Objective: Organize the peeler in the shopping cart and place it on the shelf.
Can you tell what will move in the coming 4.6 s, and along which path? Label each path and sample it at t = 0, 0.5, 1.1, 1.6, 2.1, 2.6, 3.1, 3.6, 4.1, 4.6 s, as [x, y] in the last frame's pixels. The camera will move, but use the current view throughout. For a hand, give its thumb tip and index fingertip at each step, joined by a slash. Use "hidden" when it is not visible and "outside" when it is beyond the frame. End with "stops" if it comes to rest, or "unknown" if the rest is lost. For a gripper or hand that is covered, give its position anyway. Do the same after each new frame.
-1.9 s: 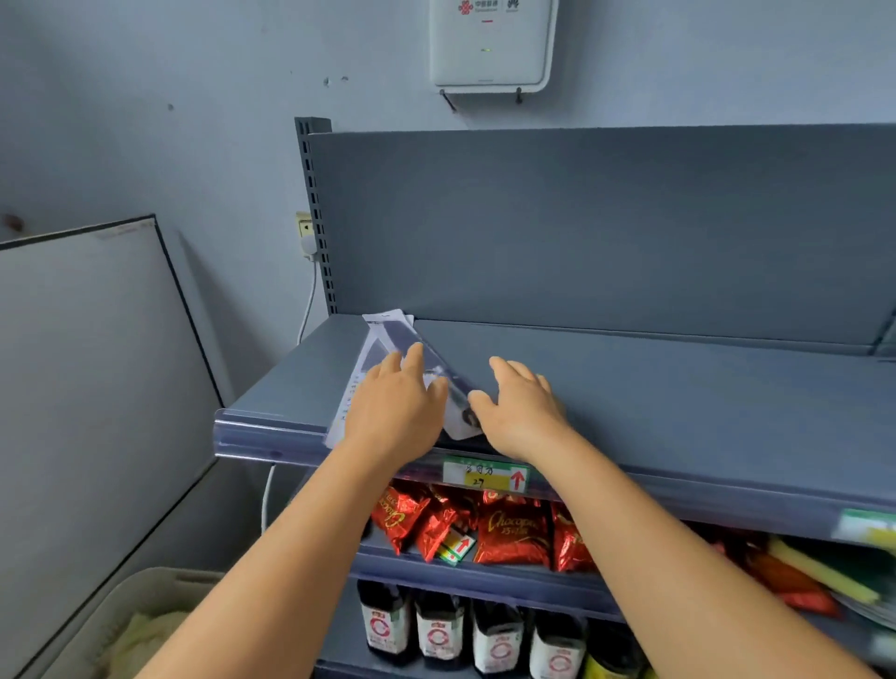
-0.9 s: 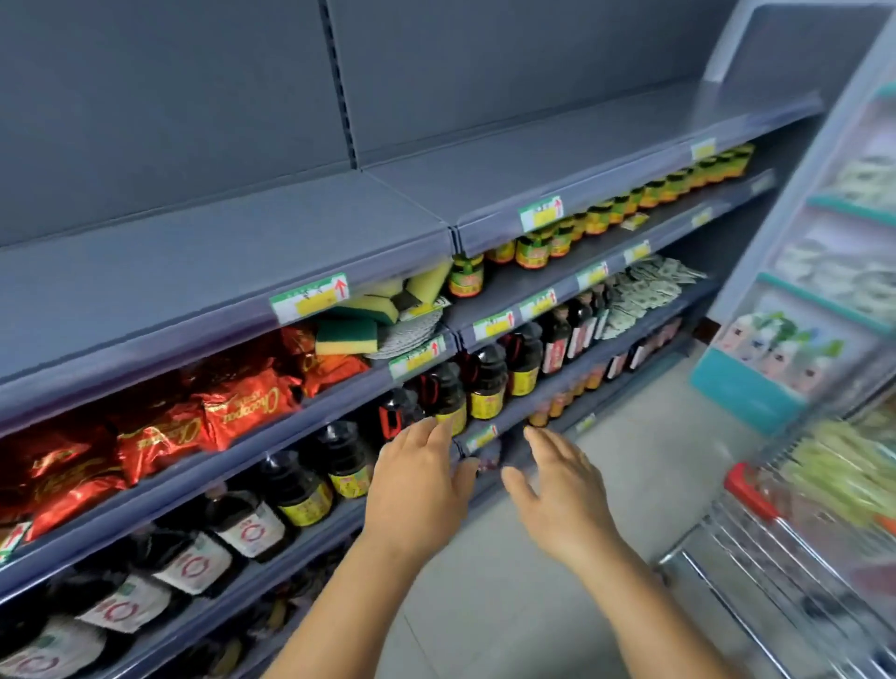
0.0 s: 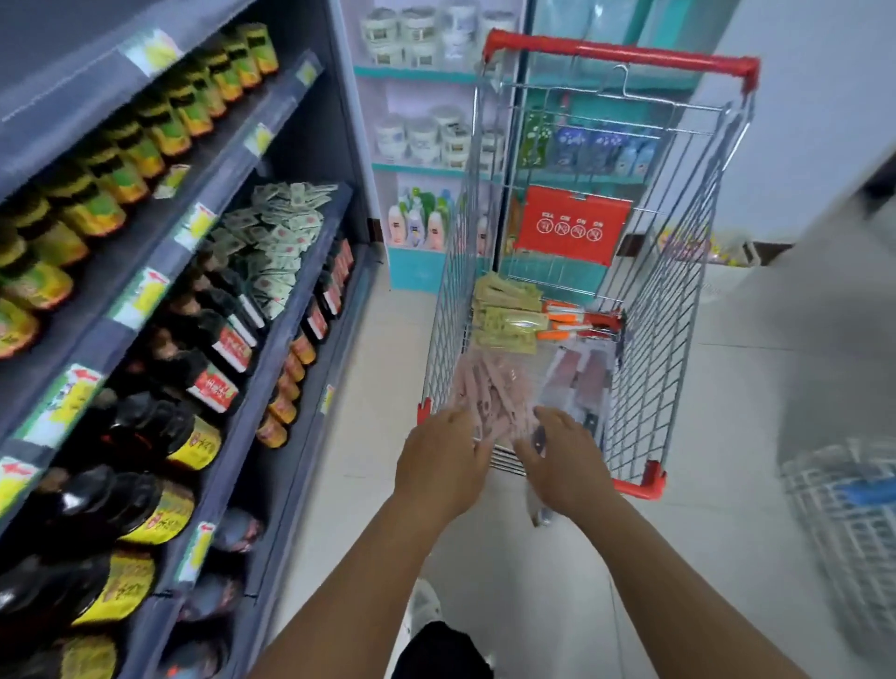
packaged kitchen knife with black handle: [561, 375] [561, 375] [561, 375] [559, 388] [570, 377] [553, 346] [485, 232] [255, 191] hidden hidden
packaged kitchen knife with black handle: [591, 384] [591, 384] [591, 384] [591, 390] [596, 383] [586, 362] [536, 244] [338, 180] outside hidden
left hand: [487, 431]/[477, 416] [554, 379]/[545, 362] [559, 413]/[548, 401] [556, 421]/[539, 416] [569, 410]/[557, 411] [552, 378]/[543, 363] [487, 278]/[480, 244] [305, 264]/[256, 217] outside unknown
right hand: [518, 437]/[529, 413] [577, 402]/[591, 394] [575, 416]/[595, 406] [582, 431]/[607, 412] [585, 419]/[605, 398] [578, 394]/[599, 373] [531, 284]/[556, 245] [362, 246]/[364, 169] outside unknown

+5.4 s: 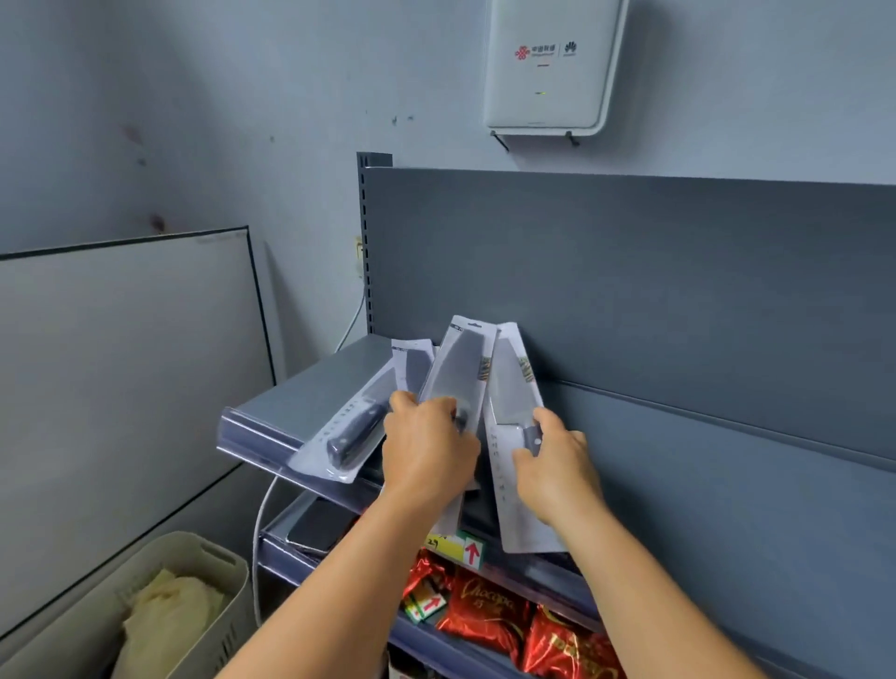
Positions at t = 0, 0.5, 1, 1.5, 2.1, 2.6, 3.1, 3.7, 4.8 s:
packaged kitchen knife with black handle: [455, 392] [443, 405] [433, 421] [433, 421] hidden hidden hidden hidden hidden
packaged kitchen knife with black handle: [519, 423] [493, 440] [504, 451] [504, 451] hidden hidden hidden hidden hidden
left hand: [453, 435]/[459, 429] [446, 437]/[447, 436] [509, 499]/[500, 438] outside unknown
right hand: [525, 445]/[530, 412] [504, 452]/[508, 433] [541, 511]/[572, 449] outside unknown

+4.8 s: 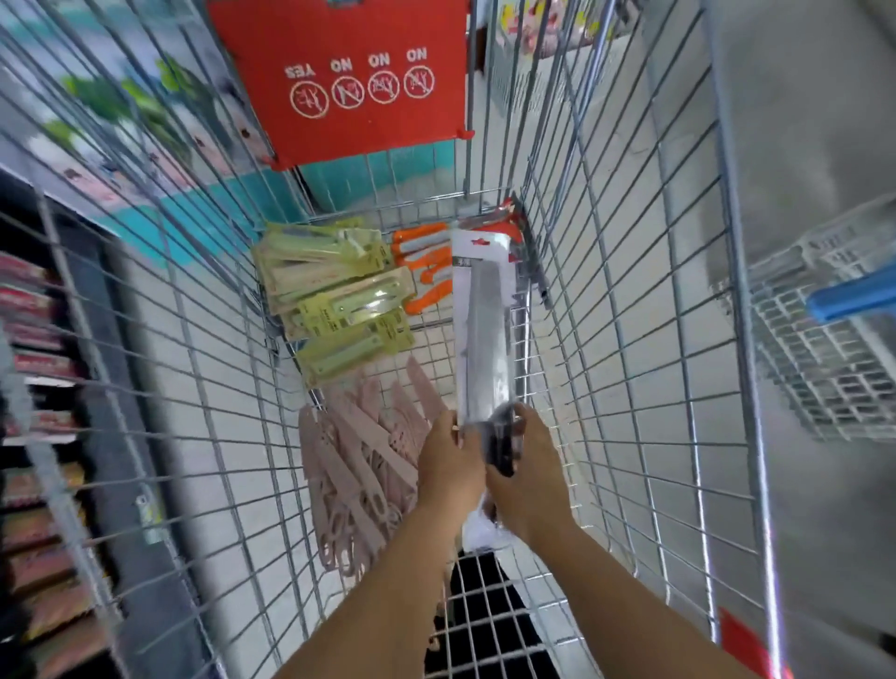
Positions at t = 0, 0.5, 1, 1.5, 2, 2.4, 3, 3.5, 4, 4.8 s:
packaged large kitchen knife: [484, 378] [349, 316] [349, 311] [363, 328] [355, 324] [356, 334] [361, 355] outside hidden hidden
pair of orange and white peelers: [431, 290] [431, 290] [464, 280] [473, 288] [474, 282] [490, 285] [462, 330] [217, 401] hidden hidden
left hand: [474, 419]/[470, 410] [385, 344]/[346, 339] [380, 337]/[343, 335] [392, 353]/[356, 349] [386, 352]/[350, 348] [388, 362]/[353, 358] [406, 373]/[338, 360] [2, 620]/outside unknown
right hand: [473, 457]/[494, 410] [423, 337]/[439, 286] [422, 304]/[417, 258] [460, 326]/[477, 305] [433, 281]/[497, 282] [471, 313]/[502, 281] [442, 360]/[458, 328] [102, 568]/[154, 391] unknown

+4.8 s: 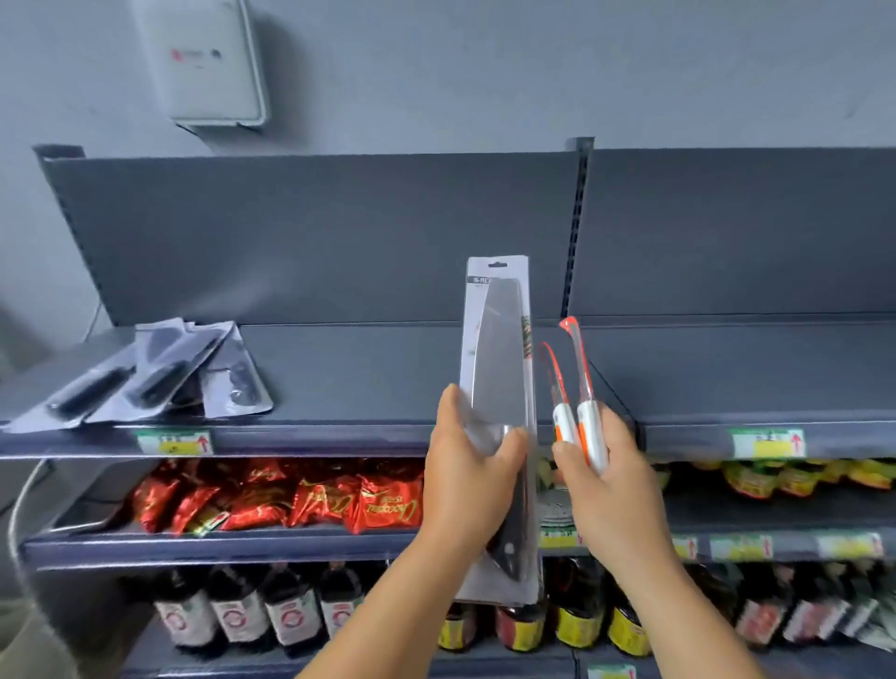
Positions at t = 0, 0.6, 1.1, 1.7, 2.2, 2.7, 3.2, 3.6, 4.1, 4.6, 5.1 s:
packaged large kitchen knife: [500, 413] [259, 355] [275, 353] [280, 373] [280, 373] [280, 373] hidden hidden hidden hidden hidden
pair of orange and white peelers: [577, 420] [355, 351] [362, 341] [474, 343] [501, 358] [504, 363] [504, 363] hidden hidden hidden hidden
left hand: [523, 427]/[494, 399] [300, 374]/[258, 336] [294, 371]/[288, 367] [463, 360]/[477, 337] [493, 368]/[501, 350] [528, 386]/[529, 352] outside/[716, 628] outside outside outside outside
right hand: [563, 442]/[570, 404] [347, 373]/[345, 358] [358, 353]/[362, 348] [476, 349]/[481, 341] [496, 364]/[509, 364] [550, 379]/[569, 354] outside/[811, 662] outside unknown

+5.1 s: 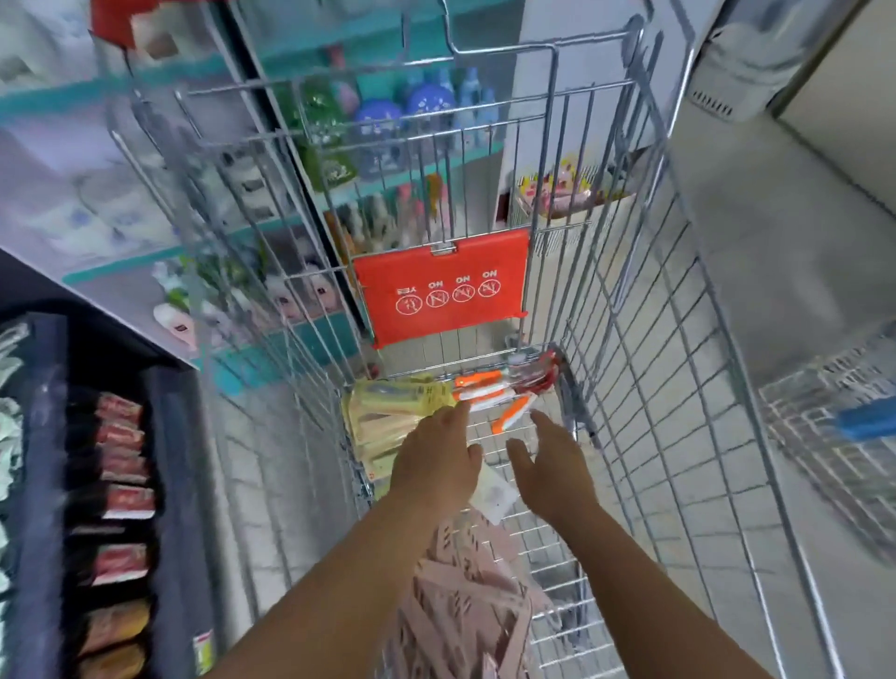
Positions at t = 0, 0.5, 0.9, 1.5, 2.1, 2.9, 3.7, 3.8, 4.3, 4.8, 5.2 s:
pair of orange and white peelers: [497, 381] [497, 381] [508, 384] [526, 403] [526, 414] [474, 478] hidden hidden hidden hidden hidden
pair of orange and white peelers: [518, 406] [518, 406] [521, 404] [544, 410] [547, 422] [536, 479] hidden hidden hidden hidden hidden
left hand: [479, 434]/[467, 389] [477, 396]/[479, 367] [482, 398]/[483, 375] [524, 424]/[504, 419] [532, 429]/[523, 438] [490, 531]/[469, 488] unknown
right hand: [510, 436]/[531, 406] [502, 414]/[515, 389] [516, 411]/[525, 391] [533, 414]/[550, 401] [533, 422]/[538, 430] [527, 510]/[526, 490] unknown

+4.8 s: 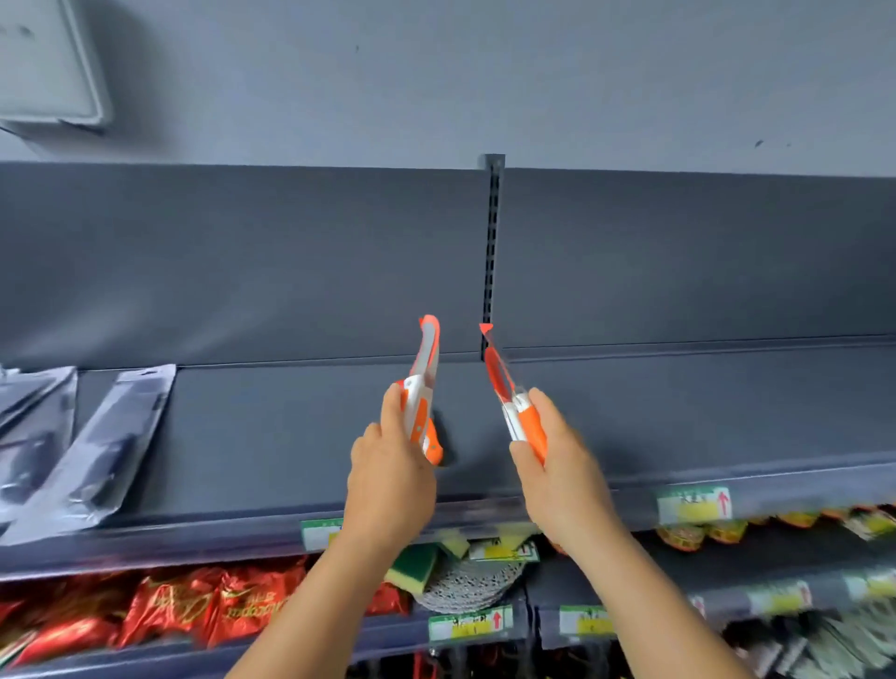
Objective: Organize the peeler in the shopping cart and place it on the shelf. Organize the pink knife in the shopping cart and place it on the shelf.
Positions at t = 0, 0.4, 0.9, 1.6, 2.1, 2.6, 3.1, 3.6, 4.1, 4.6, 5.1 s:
pair of orange and white peelers: [419, 392] [368, 398] [371, 402] [365, 414] [365, 414] hidden hidden hidden hidden hidden hidden
pair of orange and white peelers: [518, 410] [440, 389] [438, 394] [452, 409] [452, 409] hidden hidden hidden hidden hidden hidden
left hand: [407, 440]/[396, 374] [355, 445]/[354, 386] [382, 417]/[362, 382] [411, 412]/[399, 384] [709, 569]/[685, 498] outside outside outside outside outside outside
right hand: [519, 432]/[531, 379] [452, 412]/[450, 372] [434, 403]/[448, 378] [458, 402]/[478, 376] [748, 567]/[762, 507] outside unknown

